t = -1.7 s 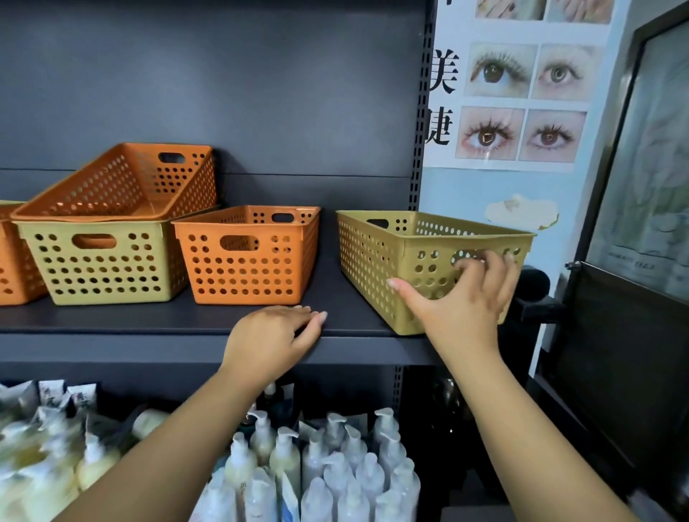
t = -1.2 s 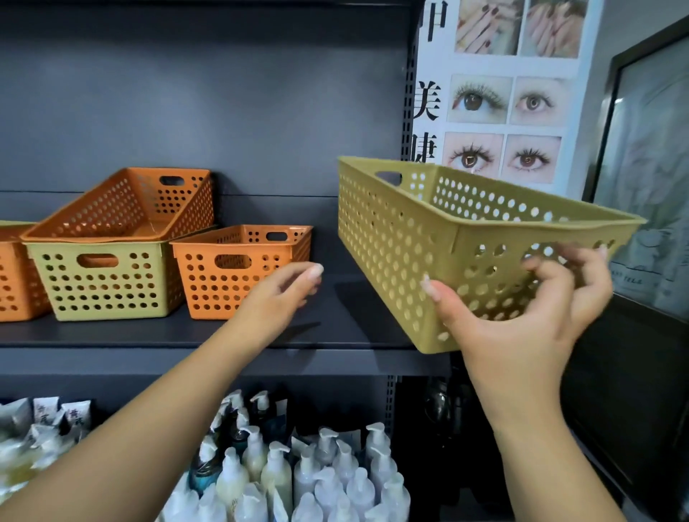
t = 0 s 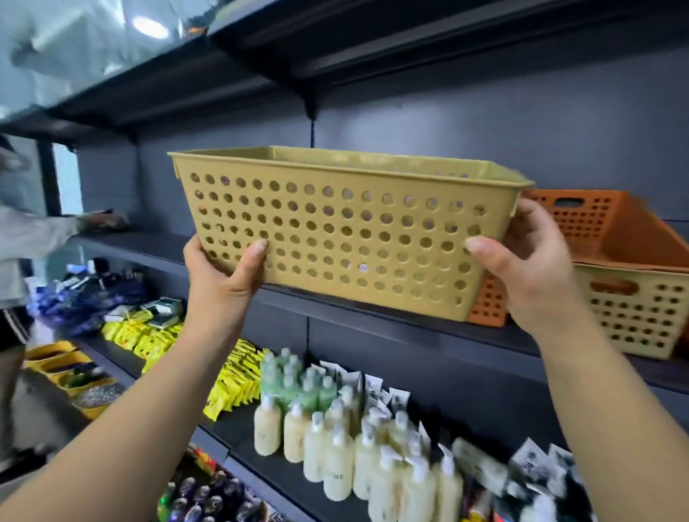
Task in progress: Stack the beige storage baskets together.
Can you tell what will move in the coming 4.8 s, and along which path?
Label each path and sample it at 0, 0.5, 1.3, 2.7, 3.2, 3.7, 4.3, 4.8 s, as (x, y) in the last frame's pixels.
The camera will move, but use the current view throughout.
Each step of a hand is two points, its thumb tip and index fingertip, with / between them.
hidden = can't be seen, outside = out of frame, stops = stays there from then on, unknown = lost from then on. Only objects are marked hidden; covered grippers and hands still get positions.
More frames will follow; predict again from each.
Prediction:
beige perforated storage basket: (350, 231) (352, 179) (359, 206) (373, 239) stops
beige perforated storage basket: hidden (261, 246) (261, 246) (261, 246) (269, 251) (274, 181) (362, 183) (364, 211)
left hand: (264, 232)/(222, 222) (313, 228)/(307, 210) (323, 251)/(321, 225) (255, 268)/(267, 287) (238, 275)/(234, 250) (269, 201)/(265, 185) (339, 190)/(333, 173) (335, 213)/(335, 207)
right hand: (465, 247)/(477, 200) (350, 196)/(398, 168) (329, 198)/(372, 190) (265, 224)/(281, 219) (266, 234)/(285, 234) (267, 162)/(293, 121) (360, 161)/(395, 161) (369, 184)/(401, 178)

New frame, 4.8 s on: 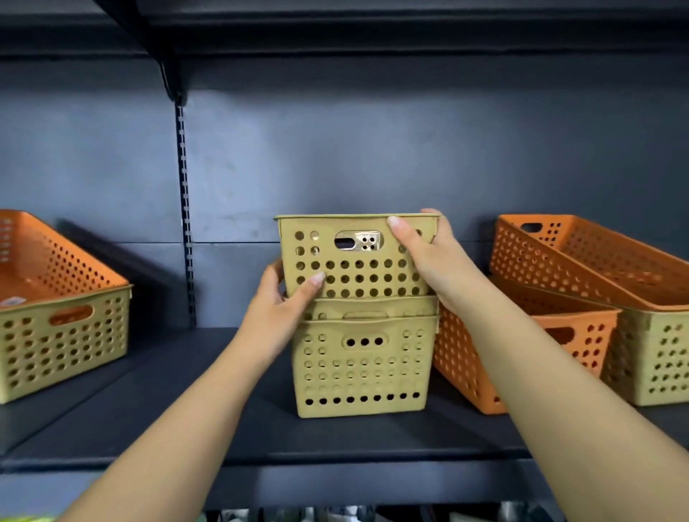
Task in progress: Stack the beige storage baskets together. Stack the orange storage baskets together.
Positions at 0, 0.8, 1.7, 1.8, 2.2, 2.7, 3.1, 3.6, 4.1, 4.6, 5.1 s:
beige perforated storage basket: (357, 258) (354, 275) (325, 268) stops
orange perforated storage basket: (587, 264) (587, 264) (587, 264) (587, 264) (590, 260) (627, 270) outside outside outside outside outside
left hand: (320, 269)/(300, 254) (293, 295)/(265, 269) outside/(660, 458) outside/(662, 453) outside/(649, 447) (688, 401)/(685, 433) outside/(666, 179) outside outside outside outside
right hand: (387, 214)/(412, 203) (397, 269)/(395, 267) outside outside outside/(665, 307) outside outside outside outside outside outside

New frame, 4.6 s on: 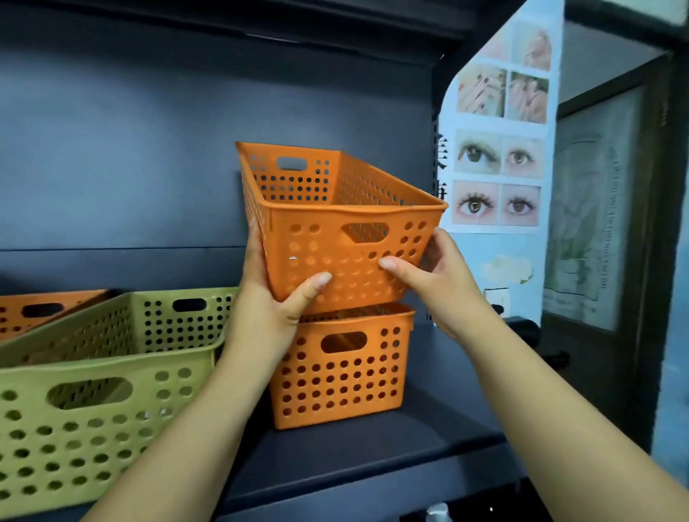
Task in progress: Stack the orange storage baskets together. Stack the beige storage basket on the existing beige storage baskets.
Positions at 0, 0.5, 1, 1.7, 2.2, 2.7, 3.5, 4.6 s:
orange perforated storage basket: (339, 226) (317, 271) (308, 292) (339, 284) stops
beige perforated storage basket: (108, 398) (108, 398) (108, 398) (108, 398) (108, 398) (151, 389) outside outside
left hand: (333, 274)/(270, 212) (330, 293)/(302, 268) (309, 299)/(282, 305) (300, 324)/(283, 311) outside outside outside outside
right hand: (376, 260)/(395, 227) (379, 307)/(405, 269) (386, 296)/(406, 277) (396, 299)/(412, 267) (120, 411)/(201, 319) (136, 376)/(183, 345) outside outside

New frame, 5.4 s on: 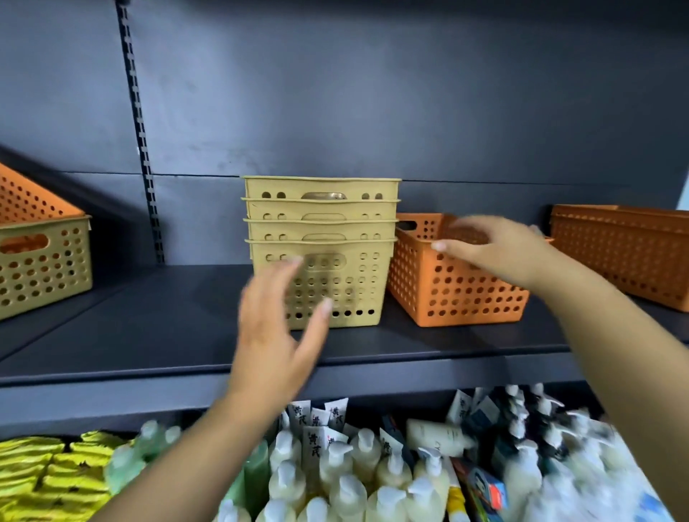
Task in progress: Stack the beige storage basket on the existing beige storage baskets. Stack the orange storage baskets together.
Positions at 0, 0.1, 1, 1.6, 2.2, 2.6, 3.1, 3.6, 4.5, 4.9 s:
orange perforated storage basket: (622, 216) (622, 216) (622, 216) (622, 216) (622, 216) (622, 216) (622, 216) (622, 216) (621, 238) (600, 207)
orange perforated storage basket: (463, 274) (458, 272) (646, 254) outside outside outside outside outside outside outside
orange perforated storage basket: (630, 262) (630, 262) (630, 262) (630, 262) (630, 262) (630, 262) (630, 262) (630, 262) (654, 287) (658, 293)
left hand: (329, 297)/(308, 245) (398, 322)/(394, 283) outside/(588, 193) outside outside outside outside outside outside outside
right hand: (430, 238)/(448, 218) (442, 256)/(459, 240) outside outside outside outside outside outside outside outside

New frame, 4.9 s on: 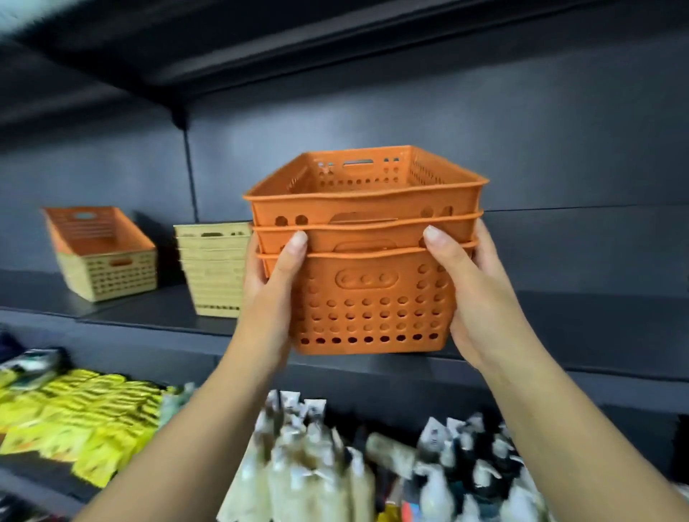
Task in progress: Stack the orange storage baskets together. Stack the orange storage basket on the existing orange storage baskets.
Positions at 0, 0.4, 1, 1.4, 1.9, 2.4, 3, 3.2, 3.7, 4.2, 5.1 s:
orange perforated storage basket: (366, 237) (34, 251) (58, 250) (126, 264) (146, 258) (137, 260) stops
orange perforated storage basket: (366, 188) (32, 190) (58, 223) (126, 244) (145, 243) (136, 248) stops
orange perforated storage basket: (368, 301) (80, 320) (80, 293) (142, 301) (163, 291) (156, 292) stops
orange perforated storage basket: (95, 230) (95, 230) (95, 230) (95, 230) (95, 230) (95, 230) (69, 236) (79, 235) (62, 178) (88, 201) (153, 204)
left hand: (313, 239)/(298, 212) outside outside/(25, 238) (89, 259)/(105, 254) (109, 256)/(119, 246) (26, 266)/(41, 267) (35, 301)/(45, 313) (36, 302)/(47, 313) outside/(10, 224) (4, 195)/(40, 191) (71, 219)/(121, 203)
right hand: (423, 232)/(427, 195) (73, 248)/(111, 204) (62, 244)/(103, 221) (127, 260)/(136, 248) (149, 258)/(180, 252) (41, 258)/(62, 247) (62, 254)/(63, 263) (62, 242)/(77, 251) (34, 186)/(38, 192) (34, 177)/(12, 170) (91, 189)/(82, 166)

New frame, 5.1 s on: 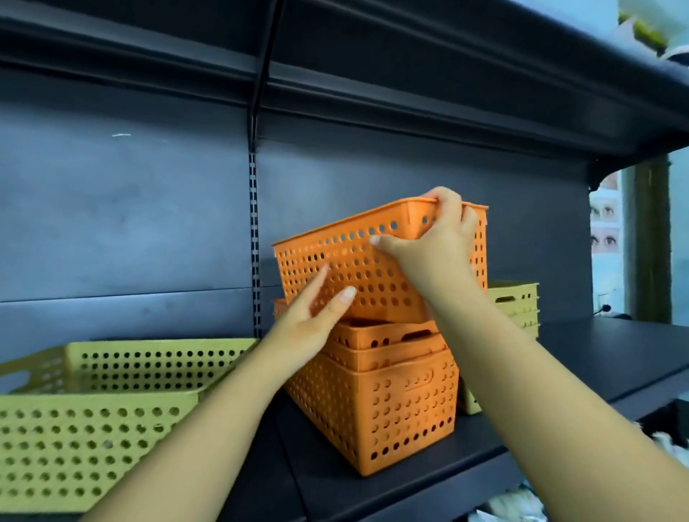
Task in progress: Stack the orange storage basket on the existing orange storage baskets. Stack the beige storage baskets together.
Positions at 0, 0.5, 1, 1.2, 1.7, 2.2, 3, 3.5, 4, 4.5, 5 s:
orange perforated storage basket: (377, 258) (369, 269) (373, 268) (373, 277) (373, 283) (373, 283) (347, 301) (347, 301) (347, 301) (347, 301) hidden
beige perforated storage basket: (108, 414) (108, 414) (108, 414) (108, 414) (108, 414) (108, 414) (108, 414) (109, 426) (102, 454) (147, 419) (347, 233)
left hand: (355, 287)/(330, 254) (385, 286)/(322, 246) (381, 294)/(319, 246) (365, 306)/(327, 266) (374, 276)/(297, 246) (354, 257)/(333, 252) (331, 333)/(334, 317) outside outside (38, 450)/(23, 402) (296, 254)/(254, 205)
right hand: (370, 229)/(420, 192) (447, 263)/(460, 264) (440, 297)/(434, 276) (434, 301)/(429, 297) (426, 267)/(443, 245) (422, 235)/(423, 244) (404, 281)/(414, 265) (134, 420)/(175, 376) (144, 425)/(220, 348) (165, 417)/(205, 378) (418, 254)/(434, 197)

